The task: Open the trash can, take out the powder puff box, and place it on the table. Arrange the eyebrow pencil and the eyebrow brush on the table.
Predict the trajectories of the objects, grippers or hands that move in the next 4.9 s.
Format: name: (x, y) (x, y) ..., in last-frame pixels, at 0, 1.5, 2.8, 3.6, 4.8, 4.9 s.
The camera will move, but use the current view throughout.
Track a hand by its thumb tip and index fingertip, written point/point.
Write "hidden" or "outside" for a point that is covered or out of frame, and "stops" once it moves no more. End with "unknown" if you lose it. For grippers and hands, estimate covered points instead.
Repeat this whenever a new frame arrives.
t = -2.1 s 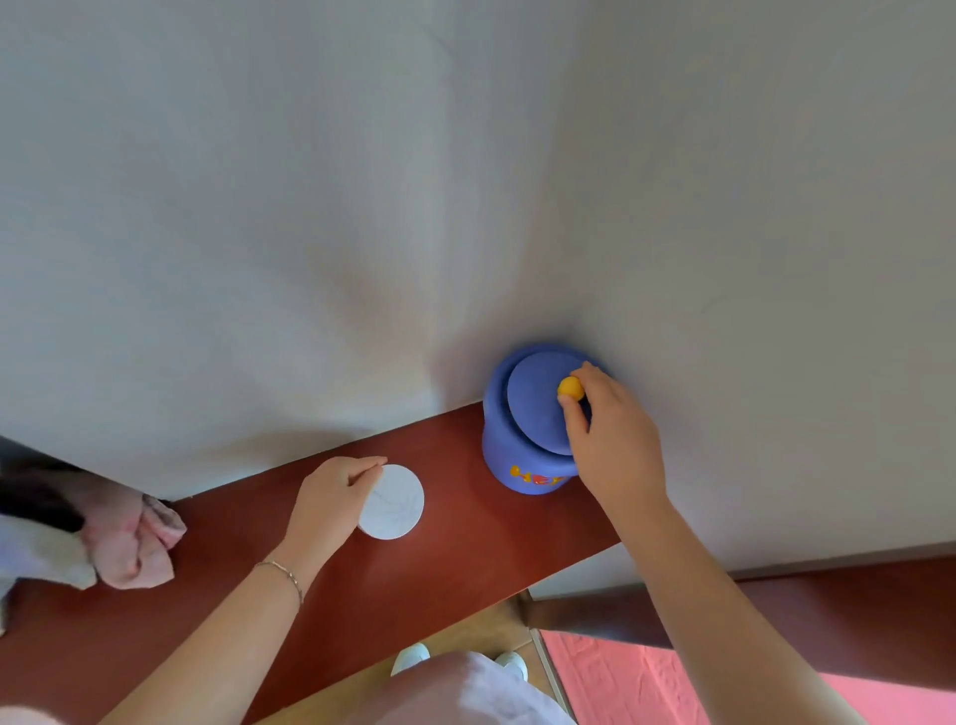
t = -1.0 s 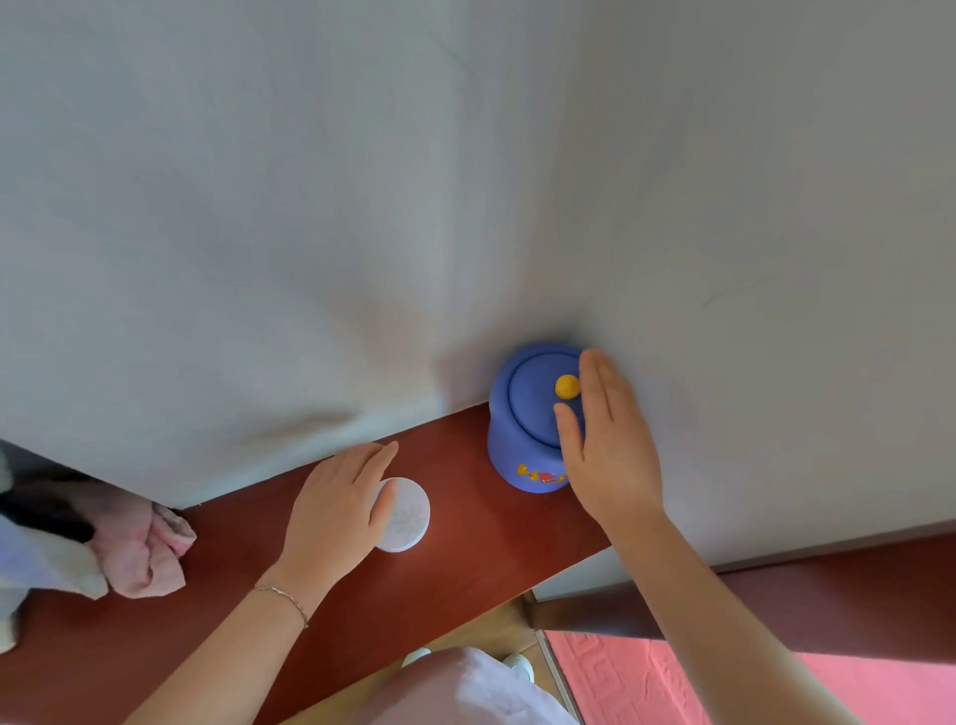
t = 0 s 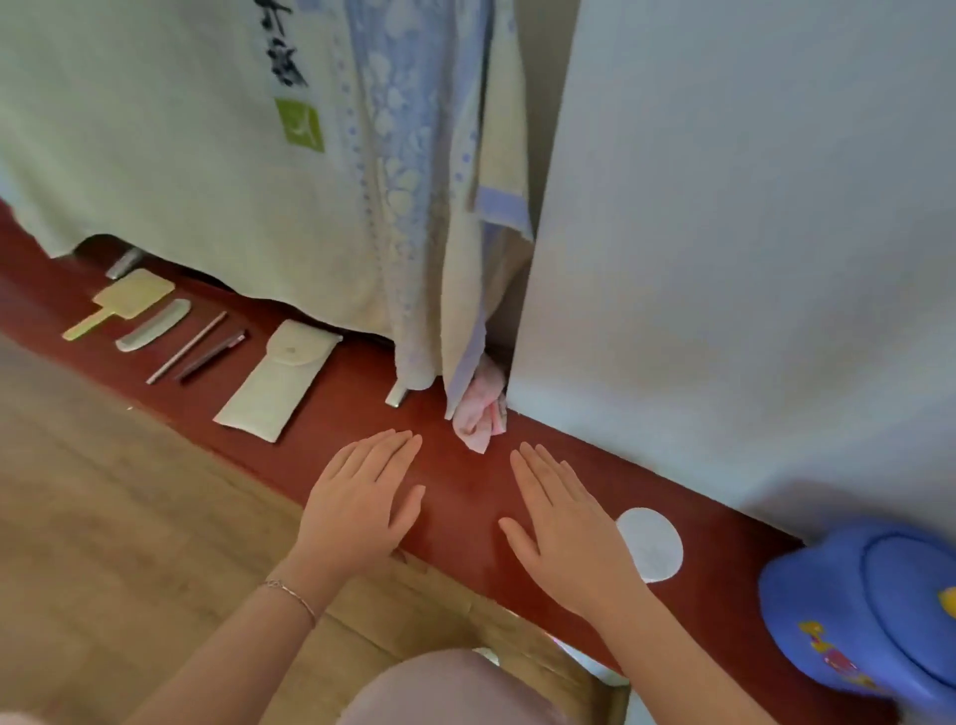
thin white eyebrow brush: (185, 348) (185, 348) (185, 348) (99, 300) (100, 282) (99, 278)
small clear brush cap: hidden hidden (186, 296) (143, 281) (214, 305) (217, 303)
left hand: (416, 485)/(412, 447) outside/(2, 431) (198, 336)/(197, 338) (116, 333)/(92, 323) (169, 330)/(165, 333) (173, 330)/(168, 335)
right hand: (504, 513)/(518, 462) (121, 425)/(156, 374) (183, 323)/(218, 296) (146, 283)/(131, 287) (218, 305)/(228, 313) (220, 302)/(233, 314)

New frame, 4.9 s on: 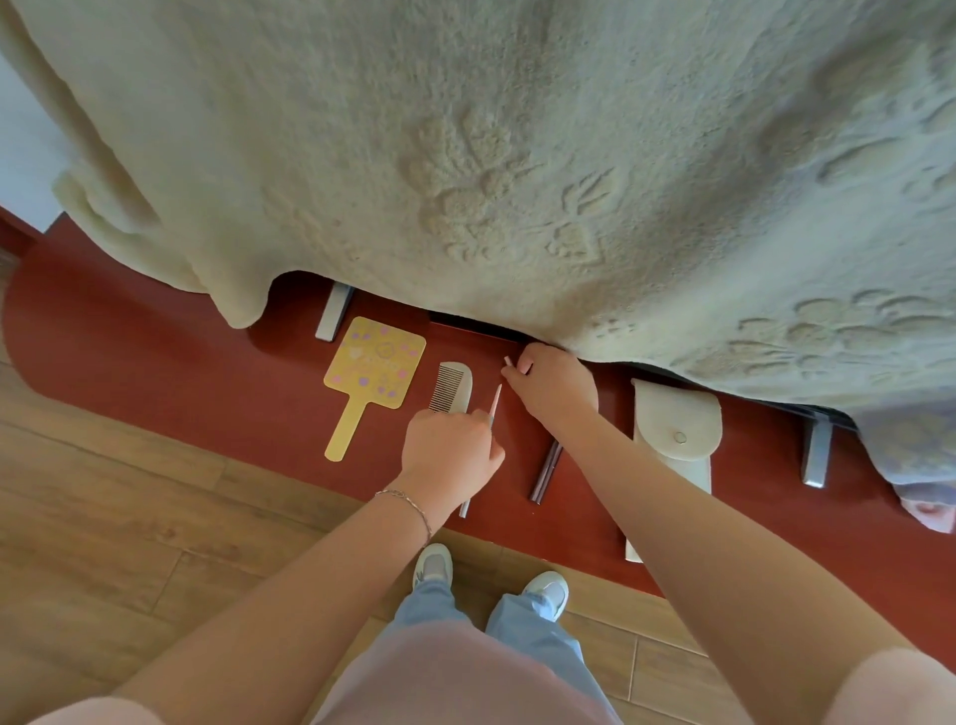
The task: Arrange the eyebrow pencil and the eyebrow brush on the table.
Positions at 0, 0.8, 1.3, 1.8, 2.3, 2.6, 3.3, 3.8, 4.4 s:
thin white eyebrow brush: (490, 419) (502, 412) (538, 442) stops
dark eyebrow pencil: (550, 463) (550, 463) (566, 445) (561, 435) (598, 420) (595, 432) (581, 455) (551, 507) (568, 496)
short dark pencil cap: hidden hidden hidden hidden (517, 492) (494, 466) (512, 439) (519, 424) (535, 419)
left hand: (490, 425)/(471, 426) (509, 424)/(480, 417) (574, 472)/(534, 455) (564, 455)/(531, 445) (531, 500)/(498, 512) (514, 462)/(488, 474) (529, 429)/(503, 443) (540, 415)/(512, 436) (561, 430)/(533, 435)
right hand: (509, 360)/(522, 370) (567, 383)/(576, 401) (567, 400)/(581, 433) (562, 372)/(567, 411) (598, 356)/(600, 389) (612, 376)/(607, 398) (563, 474)/(564, 472) (506, 483)/(512, 459) (568, 433)/(580, 463)

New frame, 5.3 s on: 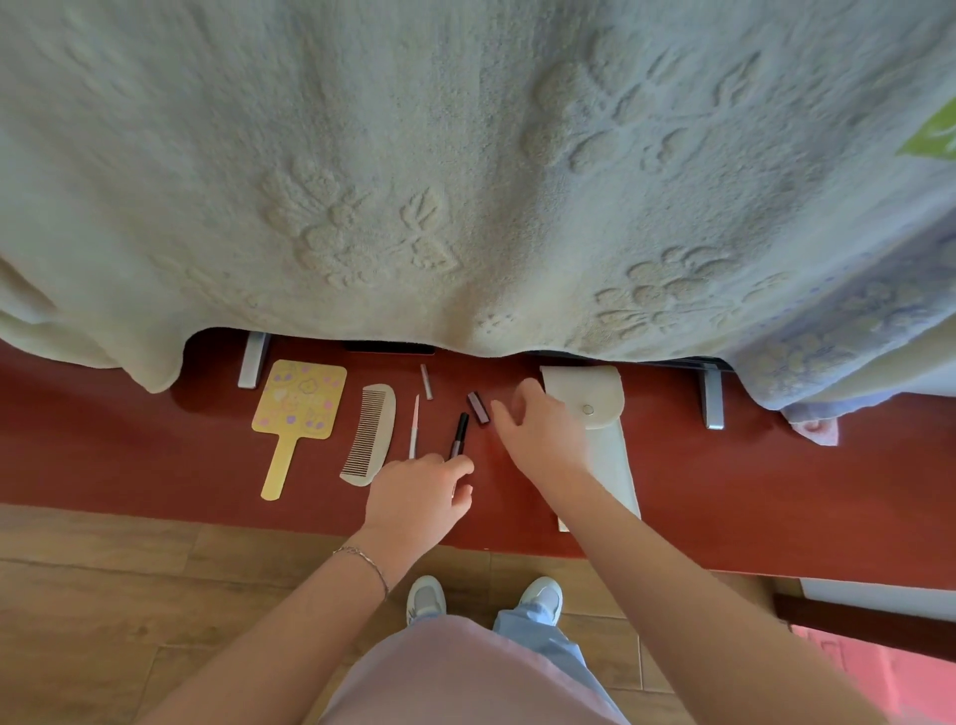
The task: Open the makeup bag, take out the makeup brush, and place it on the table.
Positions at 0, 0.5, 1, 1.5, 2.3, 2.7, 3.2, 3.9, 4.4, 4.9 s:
dark eyebrow pencil: (459, 439) (529, 473) stops
cream makeup bag: (600, 445) (600, 445) (586, 454) (585, 465) (605, 528) (579, 501) (543, 492) (443, 471) (498, 481) (531, 507)
makeup brush in clear sleeve: hidden hidden hidden hidden hidden hidden (650, 404) (514, 458) hidden hidden
left hand: (473, 483)/(471, 467) (537, 471)/(538, 448) (549, 483)/(551, 452) (556, 484)/(546, 444) (597, 511)/(606, 455) (568, 484)/(576, 435) (538, 486)/(547, 450) (460, 471)/(465, 438) (505, 474)/(506, 440) (531, 488)/(541, 448)
right hand: (497, 398)/(516, 409) (584, 423)/(581, 376) (590, 442)/(587, 396) (605, 475)/(602, 456) (725, 387)/(686, 350) (599, 434)/(616, 425) (738, 359)/(739, 364) (535, 379)/(529, 382) (559, 398)/(563, 407) (575, 395)/(577, 387)

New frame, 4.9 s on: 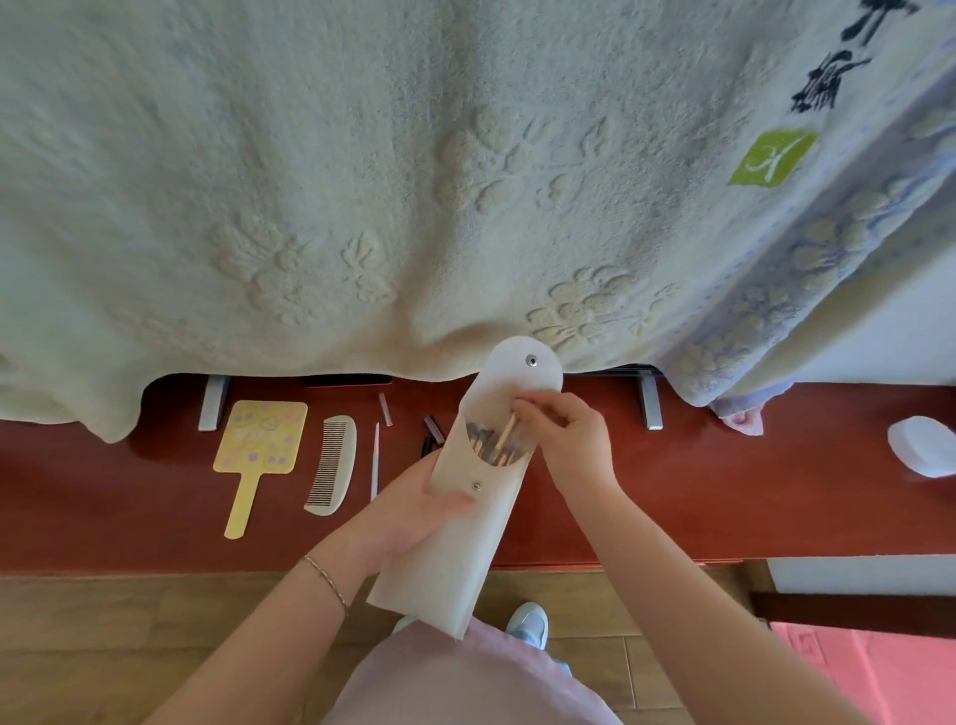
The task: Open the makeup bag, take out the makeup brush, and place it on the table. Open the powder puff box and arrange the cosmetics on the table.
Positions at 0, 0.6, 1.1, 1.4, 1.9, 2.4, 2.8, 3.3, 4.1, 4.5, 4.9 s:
cream makeup bag: (466, 499) (402, 486) (457, 493) (482, 503) (484, 491) (477, 493) (505, 485) (576, 453) (575, 446) stops
makeup brush in clear sleeve: (508, 429) (510, 484) hidden hidden hidden hidden hidden (511, 462) stops
left hand: (482, 495)/(488, 457) (413, 489)/(422, 463) (473, 483)/(476, 461) (495, 468)/(502, 452) (490, 418)/(508, 429) (485, 436)/(488, 439) (513, 434)/(514, 423) (570, 477)/(567, 441) (646, 510)/(650, 471) (791, 558)/(792, 519) (846, 528)/(858, 490)
right hand: (517, 406)/(516, 398) (525, 412)/(517, 415) (529, 389)/(526, 373) (520, 419)/(510, 409) (506, 449)/(493, 435) (516, 441)/(501, 433) (529, 444)/(520, 437) (600, 420)/(593, 416) (772, 576)/(807, 548) (904, 719)/(955, 695) outside

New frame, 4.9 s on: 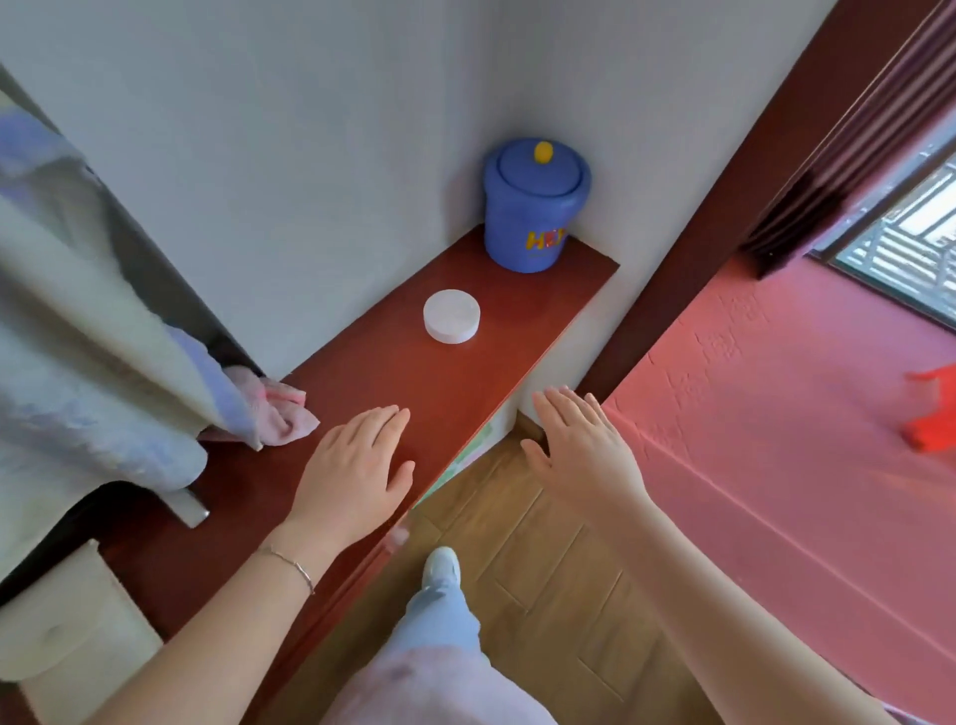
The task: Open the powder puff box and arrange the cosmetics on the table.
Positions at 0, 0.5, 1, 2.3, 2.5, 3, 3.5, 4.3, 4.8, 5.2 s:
round white powder puff box: (451, 315) (451, 315) (451, 315) (332, 463) (303, 530) (229, 561) (224, 568) stops
left hand: (403, 467)/(397, 421) (431, 364)/(410, 341) (447, 374)/(418, 348) (272, 499)/(309, 462) (236, 580)/(280, 539) (158, 609)/(207, 615) (169, 620)/(211, 611) outside outside outside
right hand: (521, 429)/(533, 376) (497, 350)/(492, 320) (451, 340)/(423, 294) (296, 391)/(274, 390) (257, 446)/(245, 448) (217, 495)/(192, 497) (206, 502)/(179, 508) (307, 611)/(255, 599) (276, 657)/(231, 643) outside/(114, 699)

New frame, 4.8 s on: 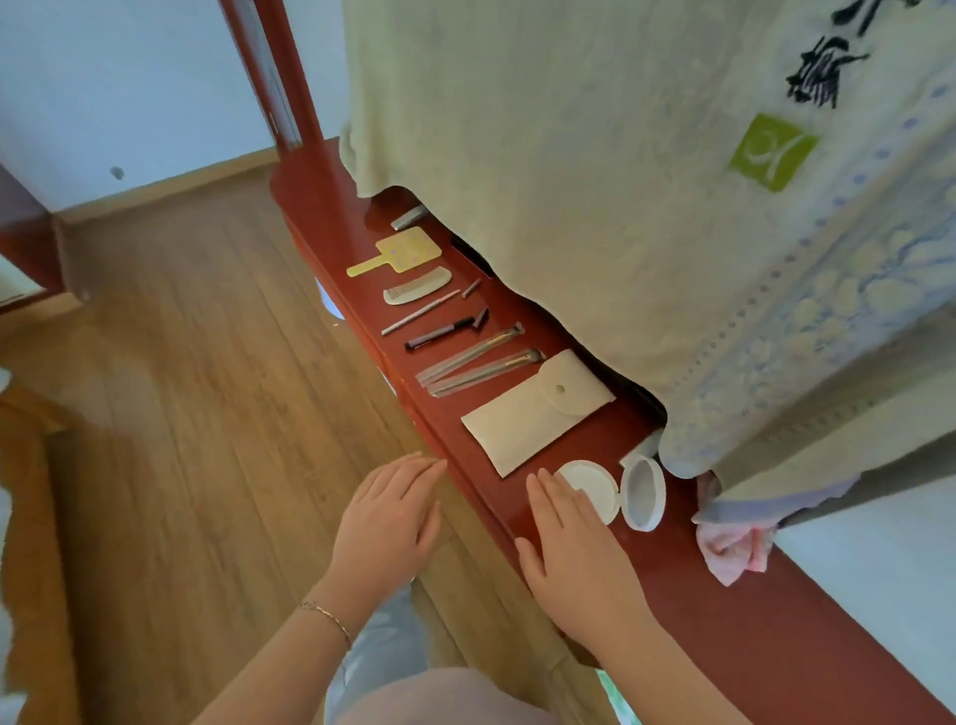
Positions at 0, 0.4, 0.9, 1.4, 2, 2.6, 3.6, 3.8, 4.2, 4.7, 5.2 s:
round white powder puff box: (589, 490) (589, 490) (589, 490) (589, 490) (589, 490) (583, 489) (586, 471) stops
short dark pencil cap: (481, 318) (481, 318) (481, 318) (481, 318) (481, 318) (481, 318) (481, 318) (481, 318) (494, 317) (509, 315) (503, 320)
makeup brush in clear sleeve: (485, 372) (485, 372) (512, 357) (503, 377) (477, 396) stops
left hand: (434, 501)/(444, 470) (452, 391)/(474, 387) (450, 391)/(492, 376) (477, 396)/(505, 379) (462, 400)/(493, 372) (452, 415)/(484, 380) (435, 374)/(466, 342) (423, 352)/(453, 325) (404, 377)/(442, 349) (413, 381)/(448, 350) (419, 375)/(450, 347)
right hand: (524, 541)/(535, 499) (478, 447)/(515, 424) (465, 397)/(518, 364) (469, 412)/(516, 383) (469, 411)/(517, 381) (552, 488)/(602, 517) (500, 399)/(526, 381) (486, 338)/(493, 318) (489, 330)/(484, 307) (496, 332)/(505, 315) (513, 336)/(507, 314)

